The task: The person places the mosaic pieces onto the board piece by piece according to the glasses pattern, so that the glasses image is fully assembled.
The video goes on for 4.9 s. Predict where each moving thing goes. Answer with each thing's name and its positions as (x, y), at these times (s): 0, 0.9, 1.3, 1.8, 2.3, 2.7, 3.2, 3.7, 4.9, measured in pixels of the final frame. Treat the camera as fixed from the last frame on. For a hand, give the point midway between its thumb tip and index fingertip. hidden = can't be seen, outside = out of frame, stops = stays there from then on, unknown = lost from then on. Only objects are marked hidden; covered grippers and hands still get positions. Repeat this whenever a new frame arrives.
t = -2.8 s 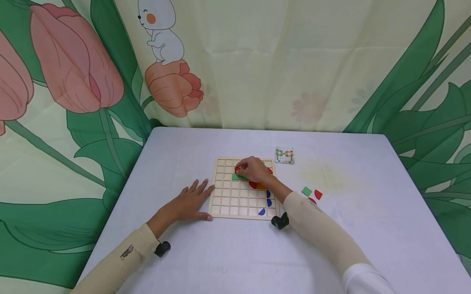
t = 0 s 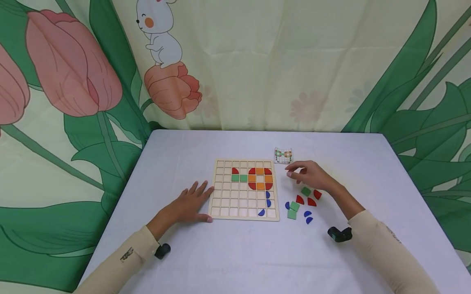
green square tile: (306, 192) (305, 191) (305, 191) (304, 191) (293, 184) (280, 182) (264, 180) (251, 175) (228, 171)
right hand: (289, 174) (309, 191) (308, 192) (307, 192) (294, 184) (280, 181) (266, 180) (254, 176) (229, 171)

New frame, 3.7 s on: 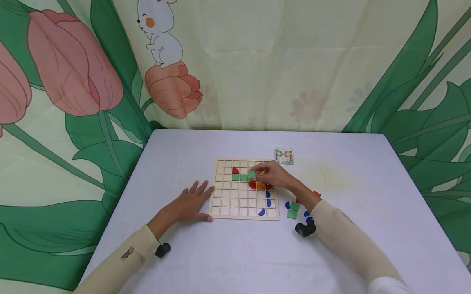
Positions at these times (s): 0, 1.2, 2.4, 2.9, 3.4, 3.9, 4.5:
green square tile: (252, 175) (229, 171) stops
right hand: (254, 176) (229, 170) (230, 169) (256, 173) (300, 186) (318, 195) (317, 197)

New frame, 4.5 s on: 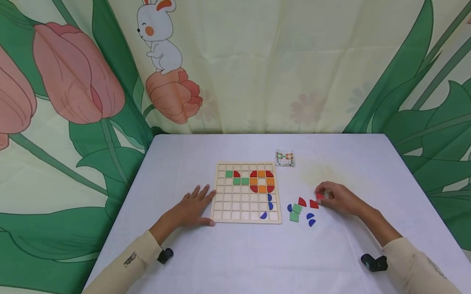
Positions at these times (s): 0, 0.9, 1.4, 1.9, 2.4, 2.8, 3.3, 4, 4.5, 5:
red quarter-circle tile: (319, 197) (304, 187) (284, 185) (266, 182) (252, 177) (242, 176) (228, 173) (222, 174) stops
right hand: (319, 199) (304, 190) (287, 184) (267, 183) (253, 178) (244, 177) (231, 174) (224, 175) stops

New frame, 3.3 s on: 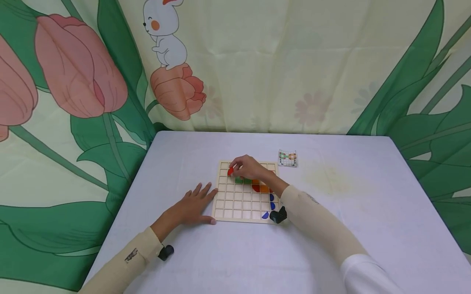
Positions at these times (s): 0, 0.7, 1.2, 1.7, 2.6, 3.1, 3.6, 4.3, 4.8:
green square tile: (299, 210) (299, 210) (299, 210) (299, 210) (299, 210) (299, 210) (299, 209) (299, 210) (292, 202)
right hand: (233, 173) (226, 174) (226, 174) (226, 174) (269, 174) (295, 201) (299, 211) (299, 212) (293, 204)

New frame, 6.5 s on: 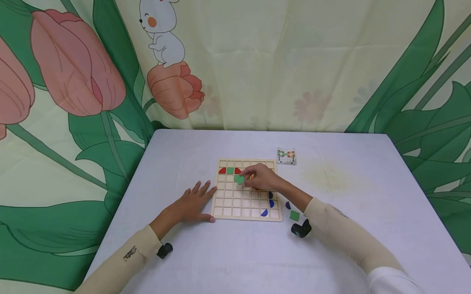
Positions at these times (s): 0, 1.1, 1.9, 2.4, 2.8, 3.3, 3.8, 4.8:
green square tile: (241, 180) (221, 177) stops
right hand: (244, 181) (224, 179) (229, 177) (262, 180) (293, 191) (305, 204) (305, 205) (296, 200)

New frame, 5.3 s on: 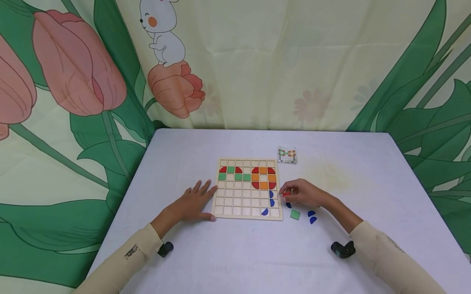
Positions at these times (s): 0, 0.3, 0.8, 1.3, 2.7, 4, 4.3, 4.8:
red quarter-circle tile: (286, 194) (278, 194) (268, 195) (253, 192) (222, 183) stops
right hand: (283, 199) (276, 200) (267, 198) (254, 196) (225, 187) (227, 185) (240, 184) (278, 190)

